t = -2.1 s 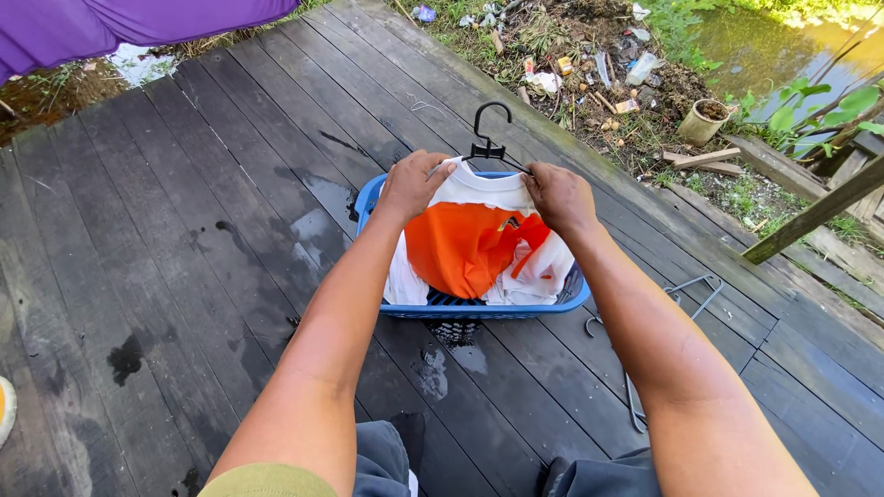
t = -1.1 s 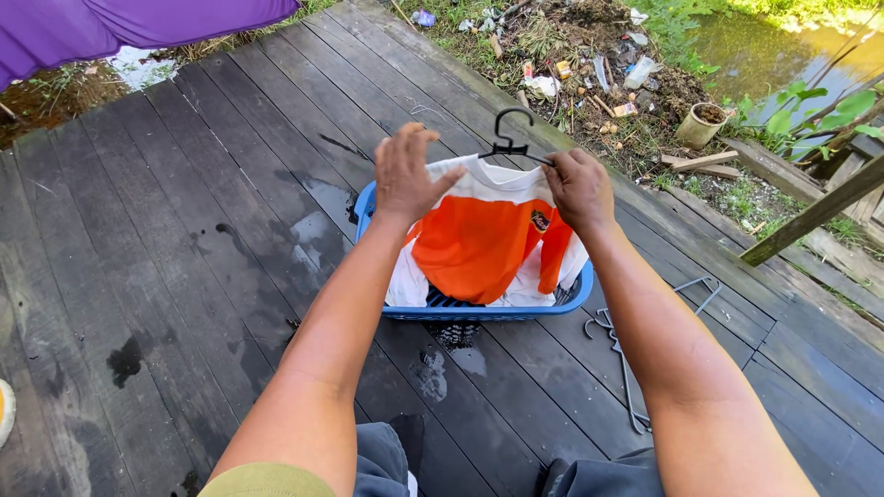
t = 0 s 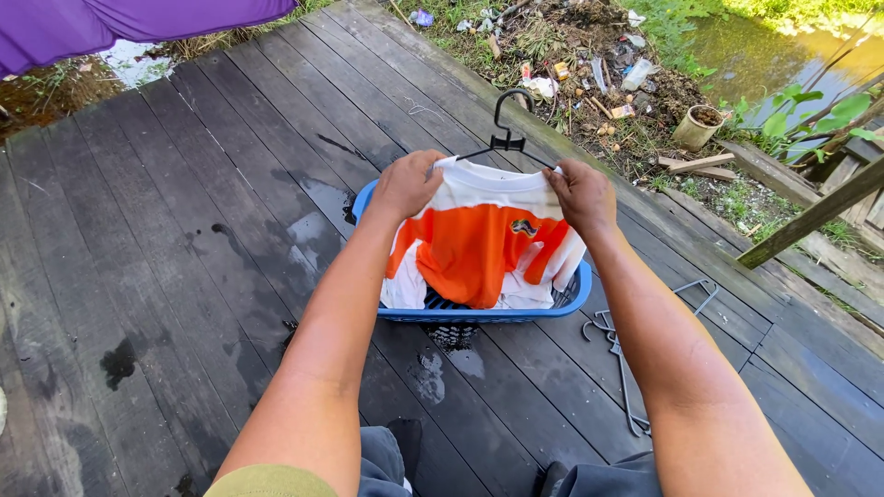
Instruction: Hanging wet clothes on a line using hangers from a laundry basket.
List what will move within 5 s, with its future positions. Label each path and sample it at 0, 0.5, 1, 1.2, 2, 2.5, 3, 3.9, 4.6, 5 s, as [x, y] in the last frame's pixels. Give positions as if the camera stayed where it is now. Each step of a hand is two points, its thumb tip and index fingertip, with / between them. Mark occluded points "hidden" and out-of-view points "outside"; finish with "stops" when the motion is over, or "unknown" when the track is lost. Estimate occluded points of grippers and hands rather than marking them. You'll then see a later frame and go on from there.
orange and white T-shirt: [481, 235] [482, 238] [473, 224] [470, 216] outside outside hidden outside hidden hidden
black plastic hanger: [507, 144] [521, 146] [497, 128] [491, 116] outside outside hidden hidden hidden hidden
left hand: [439, 172]/[446, 161] [437, 168]/[443, 164] [438, 158]/[438, 145] [425, 146]/[429, 130] outside outside unknown
right hand: [544, 171]/[554, 171] [544, 170]/[562, 182] [545, 162]/[549, 148] [541, 148]/[545, 141] outside outside unknown

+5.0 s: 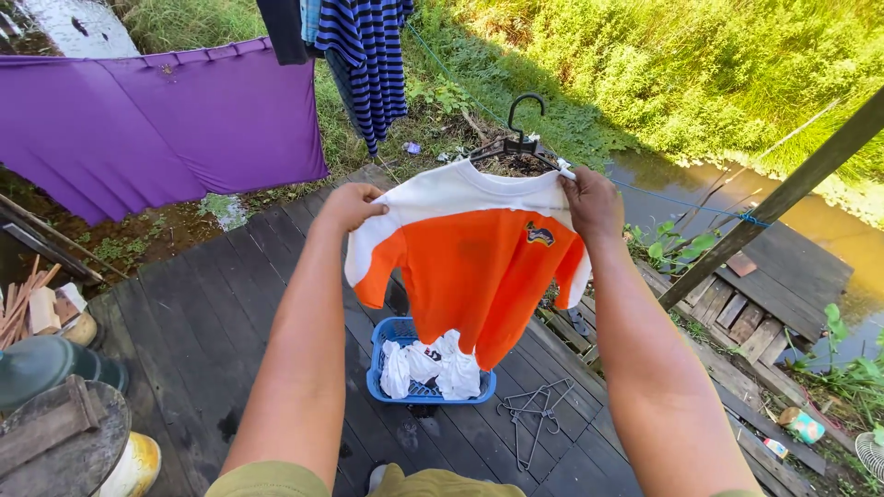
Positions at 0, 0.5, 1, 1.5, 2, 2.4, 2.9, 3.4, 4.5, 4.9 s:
orange and white T-shirt: [472, 251] [474, 246] [483, 252] [475, 248] [537, 259] [627, 313] [768, 454] outside outside outside
black plastic hanger: [519, 146] [514, 144] [503, 151] [493, 143] [582, 154] [702, 212] outside outside outside outside
left hand: [387, 212]/[384, 197] [349, 200]/[355, 197] [436, 180]/[427, 173] [427, 169]/[414, 167] [505, 169]/[492, 165] [608, 211]/[594, 205] [796, 321]/[774, 307] outside outside outside
right hand: [561, 176]/[578, 186] [554, 176]/[571, 184] [545, 181]/[561, 189] [544, 180]/[556, 181] [638, 208]/[658, 221] [758, 283]/[785, 309] outside outside outside outside

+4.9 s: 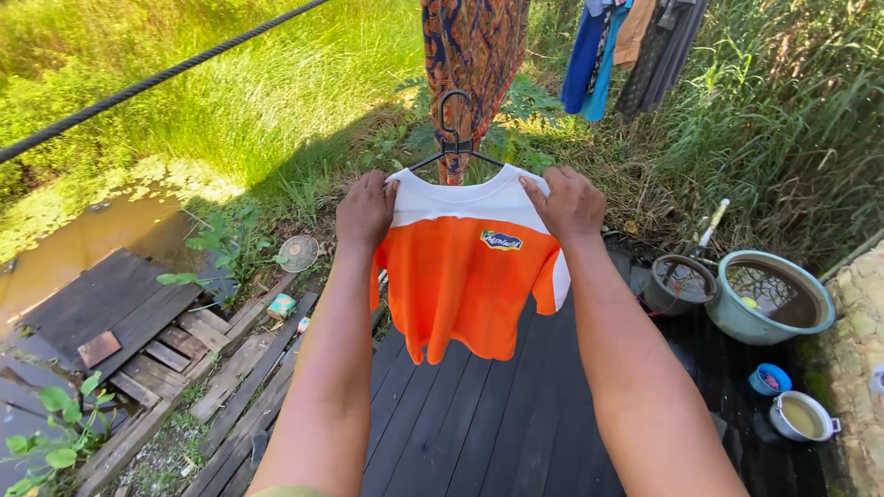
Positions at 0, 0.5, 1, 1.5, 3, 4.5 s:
orange and white T-shirt: [460, 260] [471, 271] [485, 267] [520, 250] [540, 203] [621, 65]
black plastic hanger: [456, 146] [475, 145] [501, 137] [545, 131] [590, 80] outside
left hand: [395, 182]/[382, 185] [409, 179]/[397, 183] [433, 169]/[420, 170] [470, 160]/[459, 160] [508, 108]/[501, 108] outside
right hand: [523, 178]/[548, 184] [538, 182]/[564, 190] [562, 180]/[588, 188] [602, 180]/[631, 192] [637, 119]/[666, 132] outside

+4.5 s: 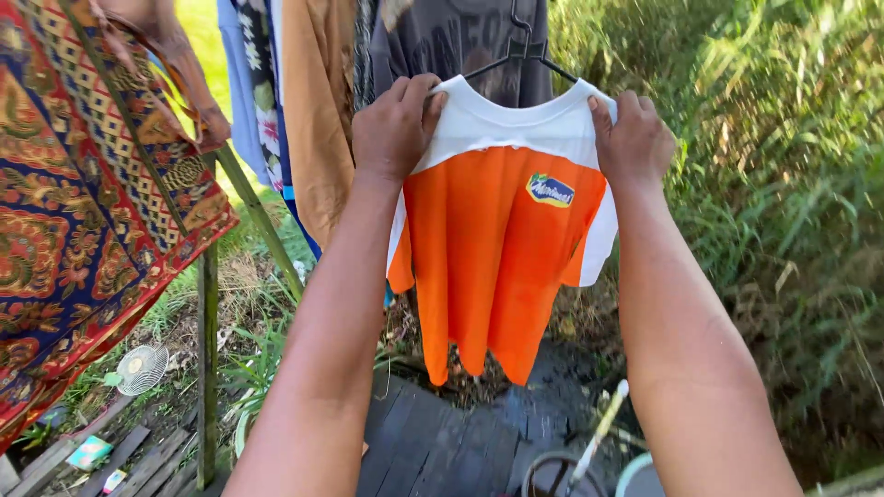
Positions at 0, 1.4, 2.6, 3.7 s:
orange and white T-shirt: [497, 224] [477, 165] [498, 167] [498, 167]
black plastic hanger: [525, 50] outside outside outside
left hand: [442, 92]/[433, 85] [428, 1]/outside [525, 139]/[513, 95] [509, 158]/[486, 114]
right hand: [591, 100]/[619, 114] [543, 26]/[561, 41] [530, 136]/[557, 101] [529, 165]/[560, 136]

